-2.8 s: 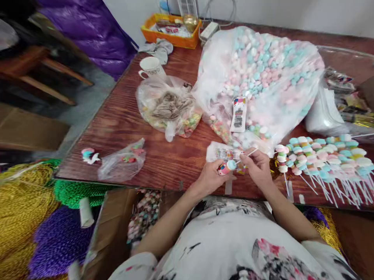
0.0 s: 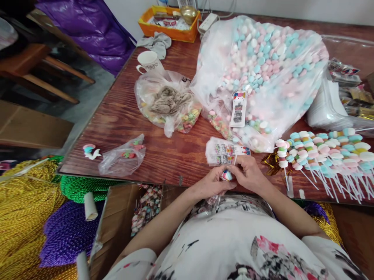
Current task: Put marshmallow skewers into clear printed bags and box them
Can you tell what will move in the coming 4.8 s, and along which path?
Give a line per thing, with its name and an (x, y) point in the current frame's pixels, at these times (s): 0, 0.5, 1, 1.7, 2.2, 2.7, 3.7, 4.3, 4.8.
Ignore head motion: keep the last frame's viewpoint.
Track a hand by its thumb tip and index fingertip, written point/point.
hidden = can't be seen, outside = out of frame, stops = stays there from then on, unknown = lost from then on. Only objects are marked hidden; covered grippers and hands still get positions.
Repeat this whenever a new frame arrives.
marshmallow skewer with blue end: (226, 176) (227, 168) (224, 170) (225, 174) (223, 162) (215, 164) (217, 169) (224, 161) (221, 170)
clear printed bag: (219, 191) (224, 170) (221, 174) (222, 178) (221, 165) (215, 169) (216, 176) (220, 163) (214, 166)
left hand: (239, 186)/(235, 179) (241, 177)/(235, 167) (228, 166)/(227, 166) (227, 170)/(230, 170) (221, 162)/(222, 151) (215, 152)/(215, 154) (217, 159)/(214, 166) (216, 167)/(216, 166) (220, 176)/(221, 178)
right hand: (229, 166)/(237, 173) (236, 153)/(236, 156) (235, 153)/(235, 158) (232, 155)/(235, 161) (230, 150)/(231, 159) (226, 165)/(221, 164) (219, 174)/(218, 172) (235, 157)/(240, 158) (234, 183)/(230, 181)

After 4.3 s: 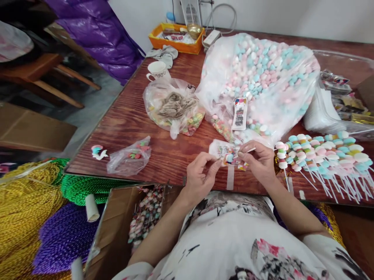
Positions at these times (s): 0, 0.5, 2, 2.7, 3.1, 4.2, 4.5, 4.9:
marshmallow skewer with blue end: (228, 159) (224, 170) (222, 174) (227, 175) (218, 162) (232, 191) (225, 194) (220, 199)
clear printed bag: (224, 161) (217, 166) (217, 170) (222, 175) (218, 165) (232, 194) (225, 197) (217, 202)
left hand: (221, 165)/(220, 164) (223, 176)/(223, 178) (219, 183)/(220, 188) (232, 186)/(234, 192) unknown
right hand: (239, 154)/(243, 156) (236, 183)/(233, 181) (236, 191)/(232, 190) (237, 176)/(239, 179) (224, 169)/(224, 173) (229, 166)/(224, 169) (233, 174)/(222, 173) (235, 182)/(235, 186)

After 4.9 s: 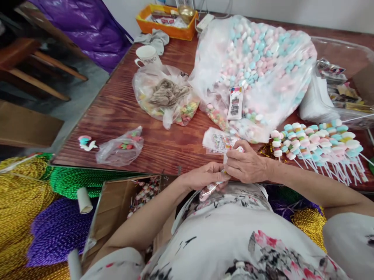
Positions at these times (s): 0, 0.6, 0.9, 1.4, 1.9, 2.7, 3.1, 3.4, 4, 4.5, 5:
marshmallow skewer with blue end: (214, 185) (206, 181) (212, 181) (220, 171) (218, 175) (217, 175) (221, 164) (209, 167) (219, 170) (218, 164) (218, 160)
clear printed bag: (211, 188) (203, 184) (210, 182) (220, 171) (217, 176) (216, 178) (220, 166) (208, 169) (218, 172) (217, 167) (218, 161)
gold twist tie: hidden hidden hidden hidden hidden (274, 150) (240, 174) (239, 158) (239, 160) (218, 153) (219, 151)
left hand: (231, 177)/(224, 184) (216, 173)/(213, 182) (220, 181)/(215, 188) (224, 171)/(226, 174) (223, 171)/(223, 171) (224, 165)/(224, 166) (226, 160)/(229, 159) (216, 159)/(217, 160) (225, 161)/(225, 161) (223, 158)/(224, 162) (222, 155)/(224, 160)
right hand: (229, 169)/(229, 173) (223, 176)/(215, 175) (223, 175)/(224, 178) (269, 169)/(266, 169) (282, 167)/(278, 169) (279, 154)/(277, 159) (234, 157)/(232, 160) (246, 163)/(240, 167) (244, 169)/(243, 173) (227, 156)/(220, 156) (225, 158)/(228, 161)

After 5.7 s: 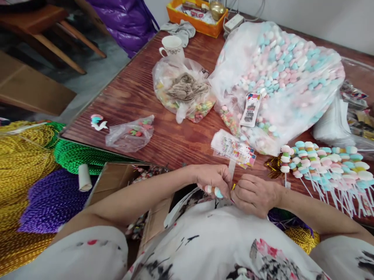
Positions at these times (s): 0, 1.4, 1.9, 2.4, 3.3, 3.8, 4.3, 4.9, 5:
marshmallow skewer with blue end: (215, 191) (216, 152) (202, 171) hidden hidden hidden hidden hidden hidden
clear printed bag: (212, 191) (216, 152) (201, 172) hidden hidden hidden hidden hidden hidden
marshmallow skewer with white end: (285, 159) (285, 159) (285, 159) (285, 159) (285, 159) (296, 162) (283, 157) (269, 152) (266, 153)
left hand: (230, 200)/(228, 199) (224, 166)/(223, 134) (198, 168)/(209, 164) (187, 168)/(192, 164) (235, 153)/(240, 152) (234, 152)/(233, 154) (234, 149)/(229, 152) stops
right hand: (238, 204)/(235, 206) (221, 152)/(221, 156) (206, 176)/(211, 173) (224, 166)/(225, 169) (284, 180)/(282, 178) (305, 185)/(303, 181) (319, 176)/(317, 176) (307, 166)/(305, 167) (302, 166)/(300, 166)

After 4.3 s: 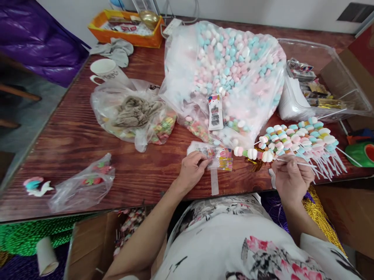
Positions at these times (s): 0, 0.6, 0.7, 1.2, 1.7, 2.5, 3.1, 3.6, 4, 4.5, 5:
marshmallow skewer with white end: (254, 154) (241, 153) (239, 154) (237, 164) (227, 165) (221, 180) (218, 181) (218, 185) (220, 179) (221, 185) (221, 186)
clear printed bag: (210, 156) (209, 156) (209, 156) (212, 161) (215, 165) (216, 183) (214, 182) (215, 187) (217, 182) (221, 186) (220, 189)
left hand: (210, 159)/(207, 165) (210, 161)/(207, 165) (210, 162)/(207, 165) (212, 164)/(210, 167) (217, 170)/(215, 160) (232, 200)/(228, 185) (229, 196)/(227, 168) (234, 195)/(226, 186) (217, 186)/(215, 184) (230, 186)/(226, 182) (223, 177)/(221, 179)
right hand: (288, 163)/(287, 163) (276, 155)/(275, 157) (272, 157)/(271, 158) (266, 159)/(264, 160) (258, 161)/(255, 163) (245, 173)/(241, 176) (237, 174)/(233, 178) (230, 178)/(229, 186) (239, 165)/(238, 170) (226, 176)/(227, 182) (223, 168)/(226, 170)

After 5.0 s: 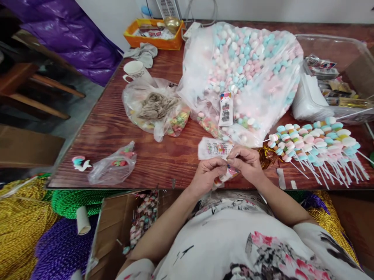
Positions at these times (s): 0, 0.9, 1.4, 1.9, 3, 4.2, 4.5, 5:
marshmallow skewer with white end: (226, 176) (219, 182) (208, 194) hidden (203, 176) (212, 184) (212, 182) (217, 192)
clear printed bag: (224, 178) (219, 186) (206, 198) hidden (201, 179) (211, 187) (211, 183) (216, 192)
gold twist tie: hidden hidden hidden hidden hidden (219, 168) (219, 168) (226, 183)
left hand: (228, 168)/(226, 171) (226, 166)/(226, 171) (224, 182)/(221, 188) (210, 178)/(214, 180) (211, 166)/(211, 165) (220, 174)/(223, 177) (219, 173)/(219, 179) (226, 187)/(223, 191)
right hand: (228, 159)/(231, 162) (225, 160)/(224, 162) (232, 173)/(221, 176) (220, 173)/(220, 175) (249, 167)/(246, 168) (224, 170)/(215, 172) (225, 171)/(223, 166) (223, 185)/(229, 186)

